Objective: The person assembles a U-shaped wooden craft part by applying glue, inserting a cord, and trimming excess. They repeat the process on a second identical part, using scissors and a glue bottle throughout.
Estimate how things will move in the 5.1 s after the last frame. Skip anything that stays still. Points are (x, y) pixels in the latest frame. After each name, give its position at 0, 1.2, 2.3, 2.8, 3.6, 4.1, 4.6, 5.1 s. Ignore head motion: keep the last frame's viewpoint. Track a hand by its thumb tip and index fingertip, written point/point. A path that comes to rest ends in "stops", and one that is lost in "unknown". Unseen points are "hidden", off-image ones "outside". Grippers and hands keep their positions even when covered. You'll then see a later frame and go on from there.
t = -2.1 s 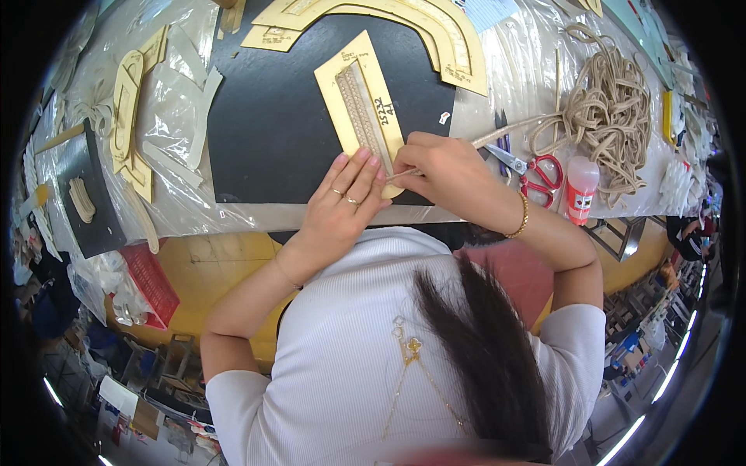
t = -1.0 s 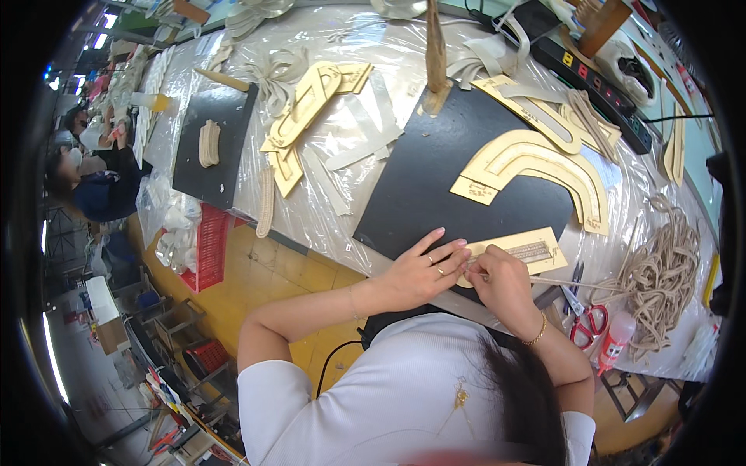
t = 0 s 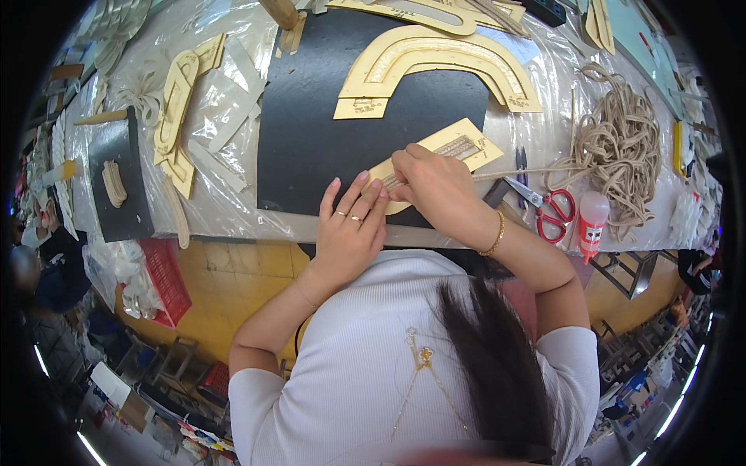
straight slotted wooden template: (434, 163) (427, 166) (412, 166) (409, 168) (410, 164) stops
beige cord coiled into an oblong strip: (441, 158) (415, 172) (409, 167) (409, 167) (406, 165) (412, 162) stops
wooden-handled hammer: (495, 195) (495, 195) (495, 195) (495, 195) (520, 219) (433, 221) (385, 205) (395, 200)
left hand: (377, 220)/(386, 195) (391, 219)/(406, 185) (427, 212)/(428, 167) (434, 208)/(441, 167) (353, 199)/(353, 172) (353, 201)/(356, 182) (355, 194)/(350, 184) (367, 187)/(351, 164)
right hand: (396, 190)/(407, 180) (424, 175)/(431, 173) (442, 163)/(453, 162) (455, 164)/(466, 158) (508, 226)/(514, 203) (429, 213)/(410, 180) (408, 199)/(380, 161) (412, 197)/(383, 159)

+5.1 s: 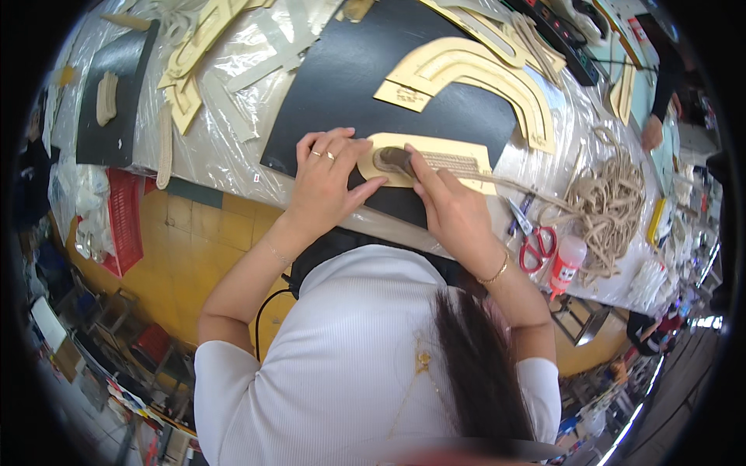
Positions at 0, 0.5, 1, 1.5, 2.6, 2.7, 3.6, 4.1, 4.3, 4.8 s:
wooden-handled hammer: (434, 190) (463, 214) (472, 189) (480, 194) (507, 218) (489, 203) (481, 198) (502, 189) (507, 195) (457, 203)
right hand: (423, 196)/(412, 150) (438, 205)/(435, 161) (454, 201)/(457, 154) (468, 200)/(473, 157) (488, 212)/(504, 174) (476, 211)/(483, 170) (458, 189)/(460, 145) (491, 187)/(504, 146) (491, 196)/(506, 157) (432, 194)/(429, 151)

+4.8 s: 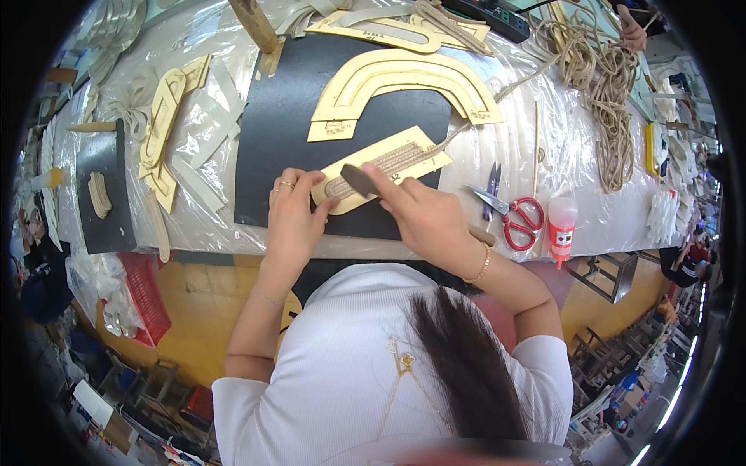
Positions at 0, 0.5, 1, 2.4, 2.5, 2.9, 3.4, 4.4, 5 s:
straight slotted wooden template: (379, 169) (370, 169) (364, 167) (357, 165) (358, 165) (371, 167) (380, 170) (387, 175) (391, 172)
beige cord coiled into an oblong strip: (378, 168) (371, 168) (364, 166) (357, 165) (358, 165) (369, 168) (378, 169) (378, 180) (367, 218)
wooden-handled hammer: (414, 206) (447, 209) (442, 213) stops
red-handled scissors: (511, 213) (511, 213) (511, 213) (511, 213) (511, 213) (511, 215) (575, 238) (484, 263) (478, 253)
left hand: (330, 201)/(320, 177) (331, 195)/(326, 175) (327, 192)/(319, 174) (321, 189)/(318, 168) (322, 190)/(321, 168) (330, 194)/(327, 174) (353, 185)/(337, 178) (346, 186)/(349, 178) (333, 232)/(339, 210)
right hand: (388, 205)/(368, 168) (391, 223)/(395, 199) (545, 56)/(582, 53) (534, 239)/(553, 222) (535, 238)/(554, 219) (516, 232)/(522, 210) (565, 263)/(584, 245) (465, 294)/(463, 257) (476, 298)/(443, 250)

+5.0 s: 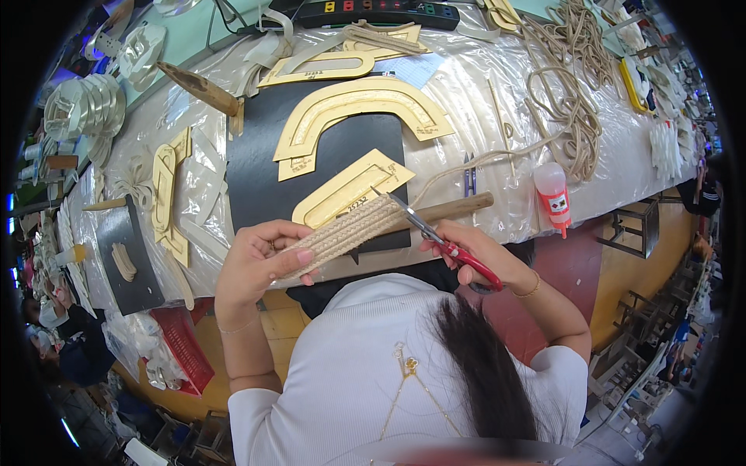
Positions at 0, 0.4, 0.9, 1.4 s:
beige cord coiled into an oblong strip: (338, 235) (340, 237) (307, 215) (317, 213)
red-handled scissors: (443, 242) (448, 249) (479, 230) (520, 210)
left hand: (309, 254)/(313, 234) (310, 256)/(313, 235) (292, 245)/(285, 221) (327, 222)/(328, 195)
right hand: (456, 287)/(427, 249) (453, 292)/(446, 263) (471, 253)/(487, 230) (523, 227)/(537, 210)

